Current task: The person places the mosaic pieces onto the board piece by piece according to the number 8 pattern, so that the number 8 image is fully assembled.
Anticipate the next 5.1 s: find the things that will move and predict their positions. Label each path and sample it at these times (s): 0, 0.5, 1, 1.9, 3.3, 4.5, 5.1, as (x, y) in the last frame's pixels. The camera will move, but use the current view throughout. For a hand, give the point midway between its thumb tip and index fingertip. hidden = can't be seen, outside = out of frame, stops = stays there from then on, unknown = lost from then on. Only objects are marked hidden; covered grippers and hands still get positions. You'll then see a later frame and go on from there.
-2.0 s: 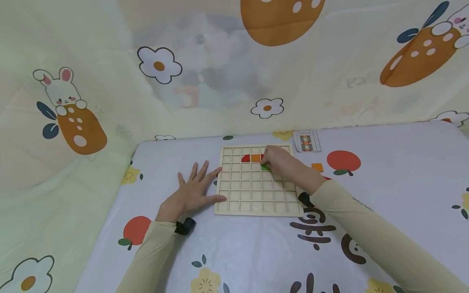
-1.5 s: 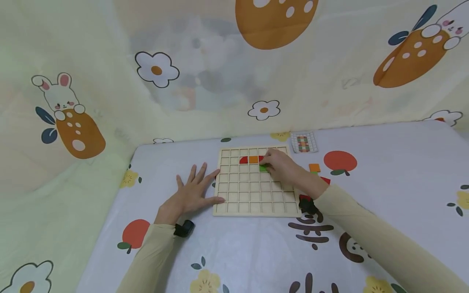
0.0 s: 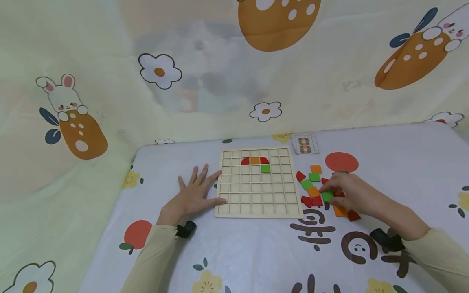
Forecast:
green square tile: (328, 196) (329, 196) (330, 197) (268, 166) (245, 169) stops
right hand: (327, 198) (330, 198) (330, 198) (274, 164) (249, 166) (255, 169) (315, 196)

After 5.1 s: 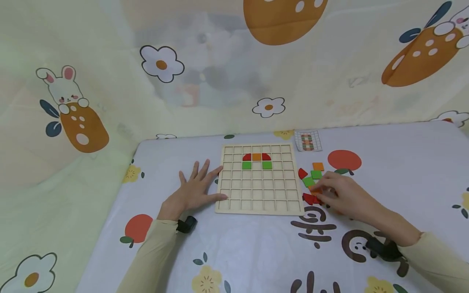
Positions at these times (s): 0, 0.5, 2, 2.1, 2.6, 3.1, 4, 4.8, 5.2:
red quarter-circle tile: (356, 211) (356, 211) (355, 203) (349, 197) (297, 175) (270, 172) (266, 175) stops
right hand: (318, 194) (338, 209) (350, 208) (343, 202) (295, 179) (273, 170) stops

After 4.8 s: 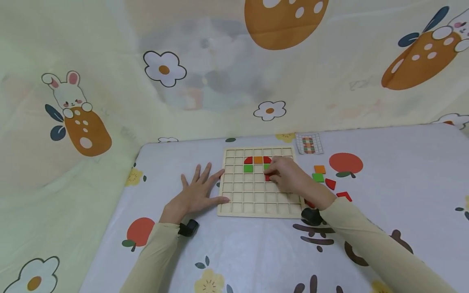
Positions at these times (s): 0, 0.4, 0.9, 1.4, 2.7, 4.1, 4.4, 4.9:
orange square tile: (342, 213) (342, 213) (342, 213) (342, 213) (341, 214) (259, 178) stops
right hand: (272, 176) (274, 176) (291, 180) (328, 199) (338, 214) (261, 175) stops

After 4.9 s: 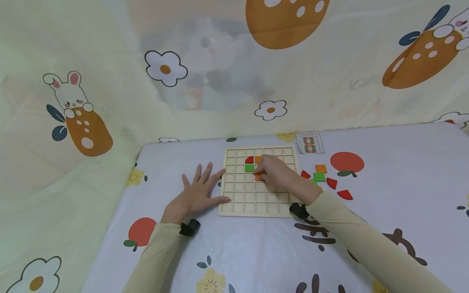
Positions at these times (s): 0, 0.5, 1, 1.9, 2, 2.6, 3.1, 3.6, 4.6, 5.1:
red quarter-circle tile: (344, 195) (344, 195) (344, 195) (345, 193) (349, 193) (348, 193) (323, 187) (256, 176) (249, 174) (249, 175)
right hand: (263, 174) (264, 173) (277, 173) (348, 194) (351, 195) (349, 196) (322, 192) (261, 176) (253, 173) (254, 173)

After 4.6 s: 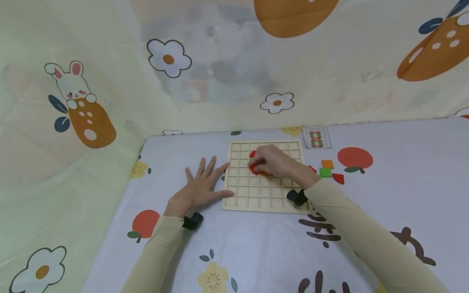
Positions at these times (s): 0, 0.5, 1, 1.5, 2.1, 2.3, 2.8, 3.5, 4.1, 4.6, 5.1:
orange square tile: (324, 188) (324, 188) (324, 188) (324, 188) (324, 188) (324, 188) (325, 189) (304, 181) (264, 181) stops
right hand: (258, 168) (259, 168) (261, 170) (291, 171) (325, 192) (325, 191) (325, 189) (306, 181) (269, 178) stops

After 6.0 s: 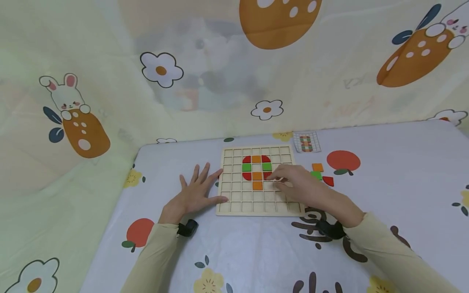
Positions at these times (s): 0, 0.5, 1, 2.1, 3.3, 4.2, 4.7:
red quarter-circle tile: (326, 204) (328, 205) (328, 206) (317, 194) (267, 185) stops
right hand: (277, 184) (323, 206) (328, 208) (317, 196) (270, 182) (271, 182) (278, 180)

